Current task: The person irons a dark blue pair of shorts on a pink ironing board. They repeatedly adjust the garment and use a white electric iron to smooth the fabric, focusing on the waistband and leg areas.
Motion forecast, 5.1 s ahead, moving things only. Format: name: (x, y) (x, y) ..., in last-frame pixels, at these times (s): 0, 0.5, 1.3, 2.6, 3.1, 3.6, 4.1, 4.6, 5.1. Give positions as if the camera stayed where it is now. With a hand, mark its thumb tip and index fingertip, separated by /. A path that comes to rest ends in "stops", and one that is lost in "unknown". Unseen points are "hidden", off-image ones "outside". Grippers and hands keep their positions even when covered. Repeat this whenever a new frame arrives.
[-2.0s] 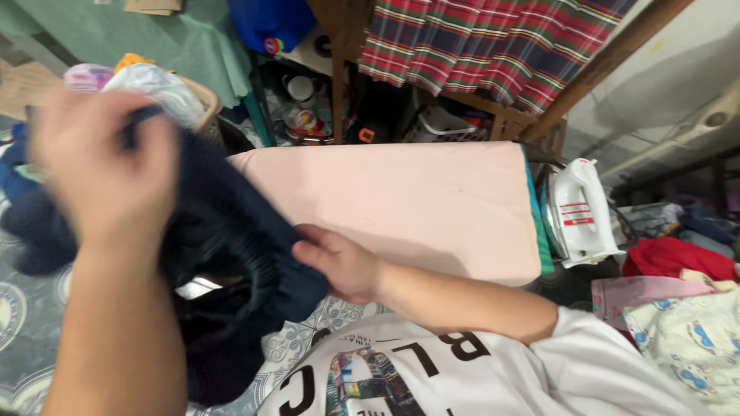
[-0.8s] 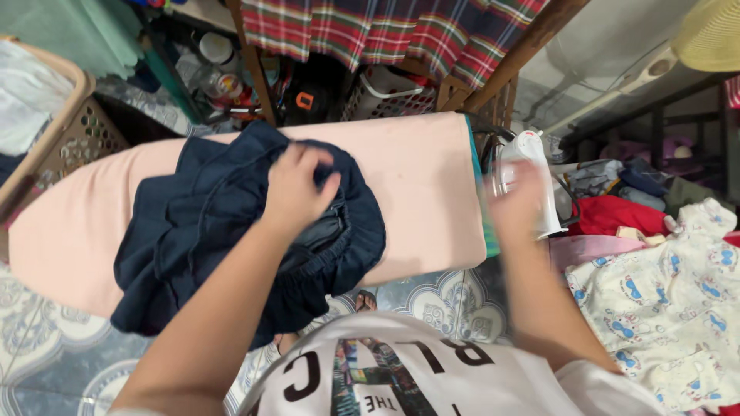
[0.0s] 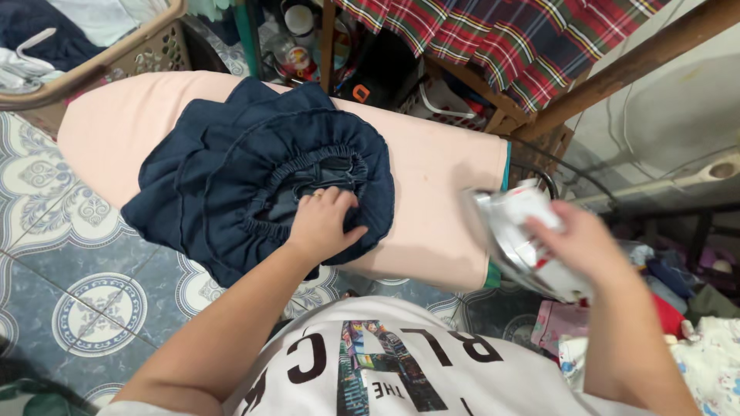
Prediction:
dark blue ruffled shorts: (264, 179) (261, 179) (292, 177) (269, 179) (272, 183) (268, 177) (264, 179) (266, 180) (266, 186)
white electric iron: (526, 239) (429, 230) (442, 226) (443, 226) (438, 253) (402, 247) (395, 244) (452, 239) (408, 226)
left hand: (360, 229)/(353, 206) (350, 215)/(337, 208) (377, 223)/(371, 206) (368, 255)/(382, 234) (354, 274)/(361, 262) (324, 213)/(316, 212) (329, 231)/(315, 223) (365, 203)/(350, 196) (346, 201)/(337, 202)
right hand: (529, 221)/(540, 213) (425, 215)/(438, 207) (438, 207)/(449, 203) (448, 209)/(452, 197) (439, 246)/(444, 231) (395, 235)/(411, 227) (388, 229)/(404, 223) (450, 223)/(459, 212) (399, 216)/(410, 206)

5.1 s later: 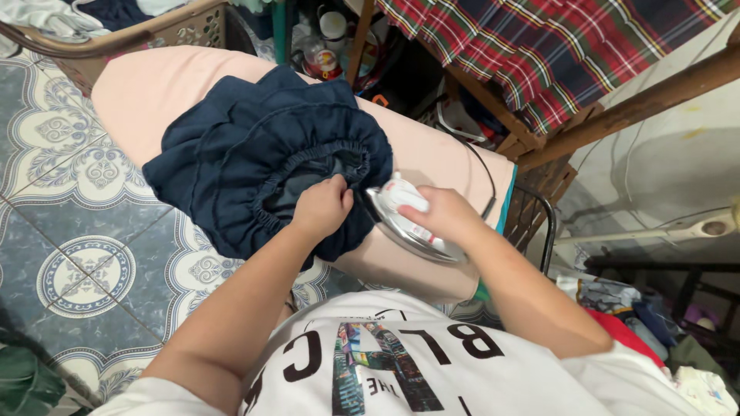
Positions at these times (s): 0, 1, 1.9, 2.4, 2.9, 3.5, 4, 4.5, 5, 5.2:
dark blue ruffled shorts: (272, 165) (268, 164) (265, 157) (263, 159) (268, 158) (273, 167) (281, 173) (283, 170) (298, 171) (281, 174)
white electric iron: (410, 220) (466, 226) (408, 196) (403, 197) (439, 207) (464, 203) (464, 198) (492, 212) stops
left hand: (349, 191)/(339, 191) (364, 242)/(367, 227) (342, 185)/(330, 185) (341, 183)/(330, 183) (347, 189)/(335, 176) (372, 234)/(372, 229) (353, 165)/(356, 144) (345, 162)/(343, 157) (287, 153)/(288, 148) (244, 152)/(245, 150)
right hand: (400, 211)/(411, 203) (468, 207)/(472, 207) (400, 182)/(413, 179) (392, 187)/(401, 181) (433, 181)/(448, 179) (462, 171)/(476, 174) (471, 168)/(493, 163) (448, 185)/(462, 180) (358, 209)/(358, 200) (298, 246)/(292, 237)

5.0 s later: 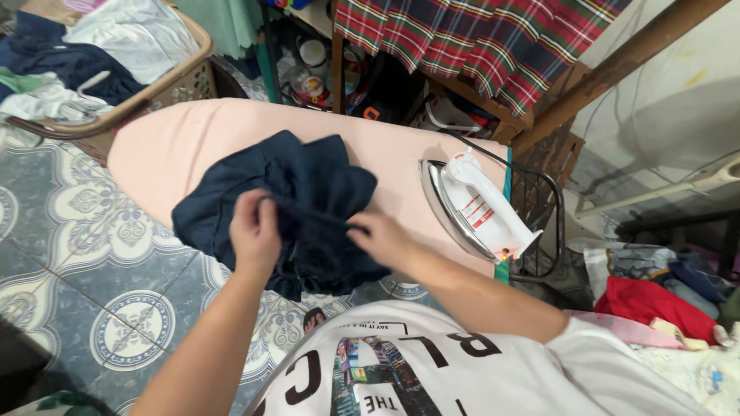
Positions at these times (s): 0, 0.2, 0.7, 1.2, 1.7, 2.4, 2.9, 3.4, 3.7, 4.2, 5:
dark blue ruffled shorts: (287, 214) (270, 221) (286, 251) (282, 233) (270, 237) (269, 230) (269, 233) (277, 241) (271, 248) (273, 253) (277, 252)
white electric iron: (476, 208) (476, 208) (476, 208) (476, 208) (445, 208) (421, 236) (426, 241) (415, 249) (398, 249) (394, 255) (398, 261)
left hand: (272, 200)/(272, 195) (229, 210)/(230, 208) (340, 156)/(335, 148) (383, 184)/(378, 172) (377, 226)/(375, 212) (381, 215)/(371, 191) (374, 200)/(368, 188) (343, 235)/(340, 227) (333, 249)/(330, 239) (324, 256)/(321, 246) (326, 256)/(324, 245)
right hand: (352, 236)/(350, 227) (302, 284)/(295, 276) (364, 251)/(348, 246) (409, 250)/(411, 244) (445, 185)/(460, 183) (433, 248)/(451, 235) (431, 246)/(450, 231) (418, 246)/(432, 233) (397, 243)/(412, 231) (394, 253)/(410, 239) (408, 257)/(420, 241)

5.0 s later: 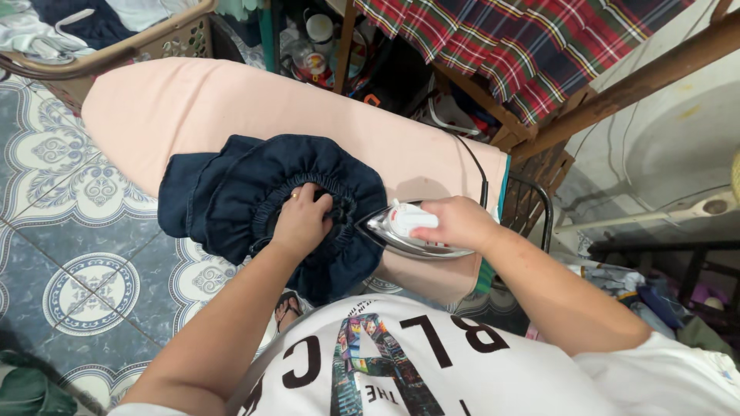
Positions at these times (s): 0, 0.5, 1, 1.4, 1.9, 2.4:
white electric iron: (410, 231) (438, 232) (432, 196) (405, 191) (403, 187) (399, 186)
left hand: (327, 220)/(327, 209) (327, 218)/(327, 209) (348, 214)/(331, 210) stops
right hand: (413, 232)/(426, 218) (439, 233)/(449, 217) (429, 192)/(442, 179) (403, 191)/(413, 175) (401, 184)/(413, 170) (394, 177)/(410, 167)

